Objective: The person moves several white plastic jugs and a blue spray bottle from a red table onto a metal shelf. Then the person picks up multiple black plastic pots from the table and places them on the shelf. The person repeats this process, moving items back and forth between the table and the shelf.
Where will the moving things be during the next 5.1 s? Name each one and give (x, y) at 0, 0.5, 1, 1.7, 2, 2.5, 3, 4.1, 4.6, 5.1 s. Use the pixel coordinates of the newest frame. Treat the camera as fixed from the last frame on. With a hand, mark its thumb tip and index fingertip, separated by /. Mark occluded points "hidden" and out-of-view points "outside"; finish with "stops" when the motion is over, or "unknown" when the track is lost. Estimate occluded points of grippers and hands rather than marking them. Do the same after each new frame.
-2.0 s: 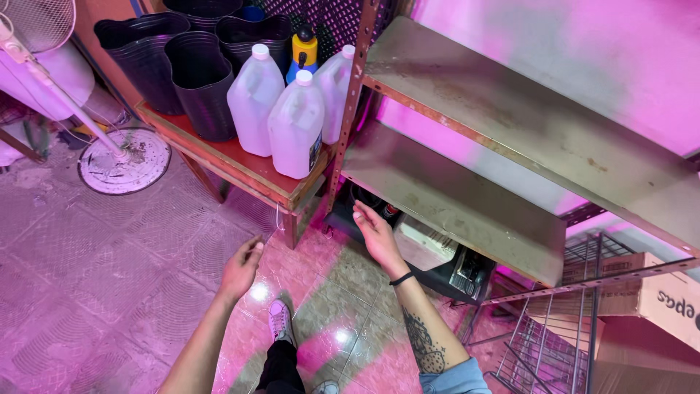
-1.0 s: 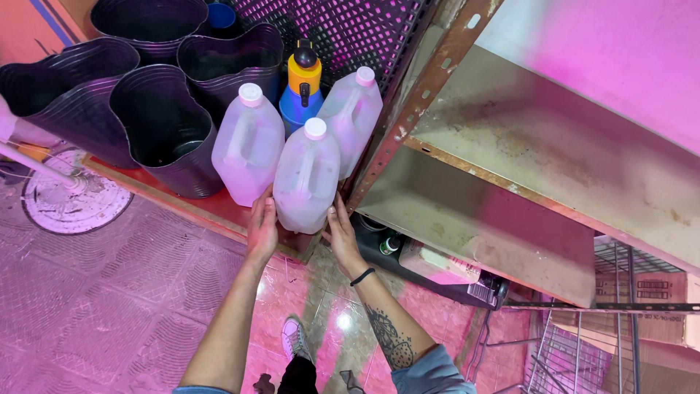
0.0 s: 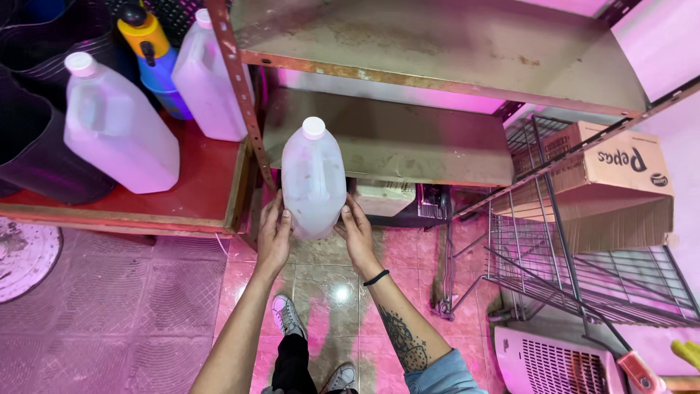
white plastic jug with dark label: (314, 181) (323, 140) (316, 126) stops
white plastic jug: (122, 129) (122, 129) (122, 129) (122, 129) (122, 129) (122, 129) (134, 129) (361, 191) (397, 161) (385, 134)
left hand: (285, 213)/(279, 190) (300, 168)/(294, 150) (294, 135)/(287, 126) (214, 189)/(209, 172) (144, 211)/(136, 195) (83, 174)/(80, 163) (121, 166)/(113, 156) (342, 226)/(327, 202) (377, 184)/(365, 165) (367, 142)/(357, 127)
right hand: (344, 206)/(346, 189) (347, 168)/(351, 159) (340, 136)/(343, 131) (310, 190)/(304, 177) (262, 191)/(256, 176) (176, 157)/(178, 143) (156, 137)/(171, 124) (386, 218)/(388, 197) (415, 185)/(418, 172) (402, 143)/(406, 135)

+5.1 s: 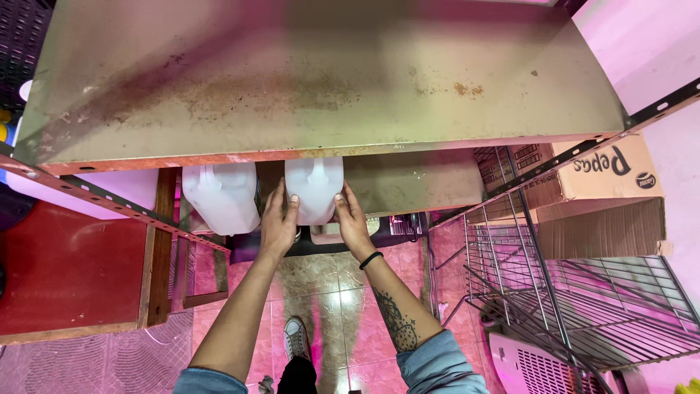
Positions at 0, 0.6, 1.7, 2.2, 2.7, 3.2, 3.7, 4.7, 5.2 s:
white plastic jug: (87, 188) (87, 188) (87, 188) (78, 161) (43, 188) (71, 302) (288, 328) (403, 196) (398, 179)
left hand: (294, 198)/(282, 178) (267, 249)/(259, 225) (11, 250)/(11, 224) (32, 181)/(44, 165) outside/(11, 196) (57, 368)/(25, 331) (267, 384)/(243, 345) (386, 222)/(373, 198) (378, 192)/(365, 169)
right hand: (336, 194)/(343, 177) (330, 245)/(327, 220) (91, 245)/(115, 207) (73, 185)/(133, 165) (62, 219)/(107, 184) (148, 323)/(154, 279) (333, 352)/(336, 308) (425, 218)/(431, 199) (420, 191)/(423, 174)

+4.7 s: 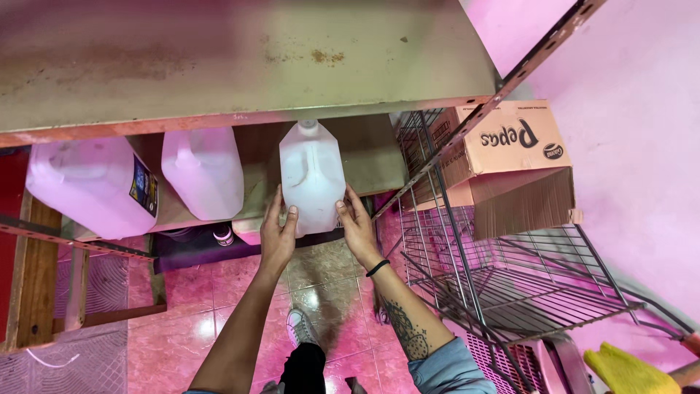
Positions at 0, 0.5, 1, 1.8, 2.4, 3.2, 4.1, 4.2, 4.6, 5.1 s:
white plastic jug: (312, 178) (307, 161) (303, 156) stops
blue and yellow spray bottle: outside outside outside outside outside outside outside outside (8, 325) (251, 334)
left hand: (294, 207)/(281, 183) (287, 177)/(274, 155) (259, 229)/(250, 198) outside outside outside outside outside (16, 366)/outside (229, 359)/(214, 312)
right hand: (339, 201)/(346, 181) (332, 173)/(338, 156) (324, 227)/(322, 205) (85, 371)/(74, 333) outside outside outside outside (58, 358)/(74, 298) (272, 369)/(297, 316)

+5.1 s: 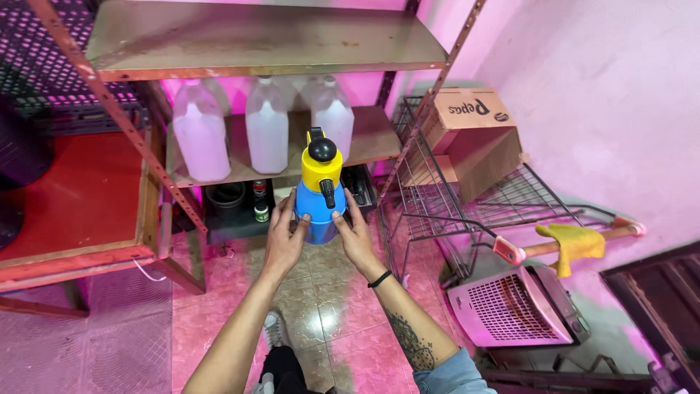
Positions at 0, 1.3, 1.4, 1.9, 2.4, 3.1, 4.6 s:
blue and yellow spray bottle: (320, 190) (385, 129) stops
left hand: (304, 215)/(293, 189) (375, 137)/(369, 124) (375, 135)/(369, 122) (374, 131)/(367, 119) (354, 151)/(346, 136) (183, 239)/(173, 214) outside
right hand: (334, 211)/(345, 186) (391, 142)/(401, 131) (391, 139)/(401, 129) (390, 137)/(400, 126) (388, 158)/(395, 142) (263, 220)/(256, 199) (14, 182)/(30, 183)

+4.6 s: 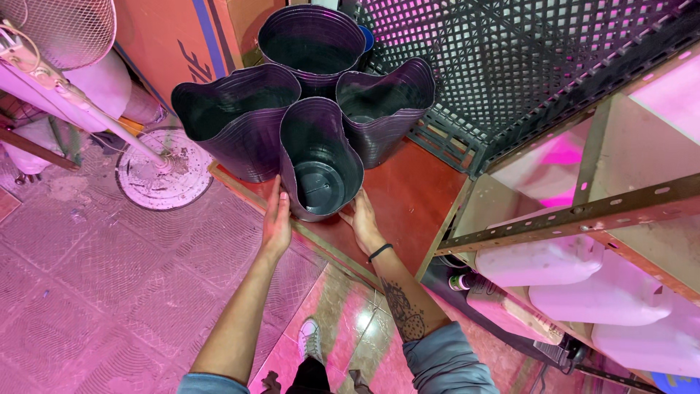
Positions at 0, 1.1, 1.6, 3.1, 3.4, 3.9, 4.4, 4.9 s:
black plastic pot: (319, 160) outside outside outside stops
left hand: (282, 192)/(277, 173) (465, 375)/(446, 317) outside (669, 294)/(663, 225) (536, 333)/(523, 278) (389, 307)/(371, 268) (346, 189)/(335, 169) (333, 142)/(325, 132)
right hand: (359, 184)/(357, 177) (574, 381)/(615, 323) outside outside (637, 361)/(631, 317) (505, 309)/(489, 278) (440, 188)/(429, 175) (416, 140)/(412, 139)

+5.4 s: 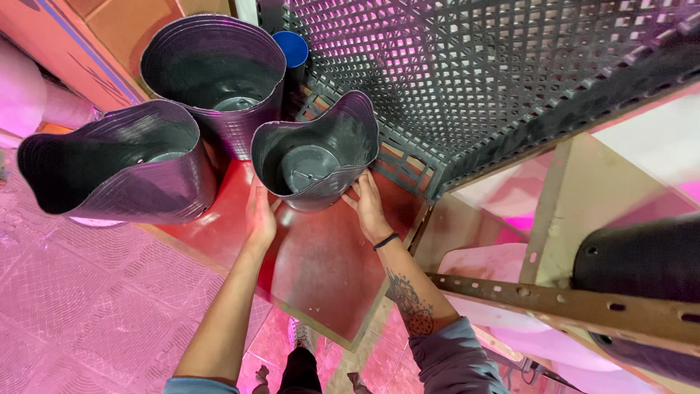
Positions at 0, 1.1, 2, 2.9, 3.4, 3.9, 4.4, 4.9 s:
black plastic pot: (315, 152) outside outside outside outside outside hidden hidden
left hand: (260, 175)/(257, 163) outside outside outside outside outside/(264, 380) (149, 312)/(136, 283) (112, 215)/(112, 197)
right hand: (363, 168)/(363, 159) outside outside outside outside outside/(415, 383) (290, 277)/(284, 251) (245, 179)/(246, 169)

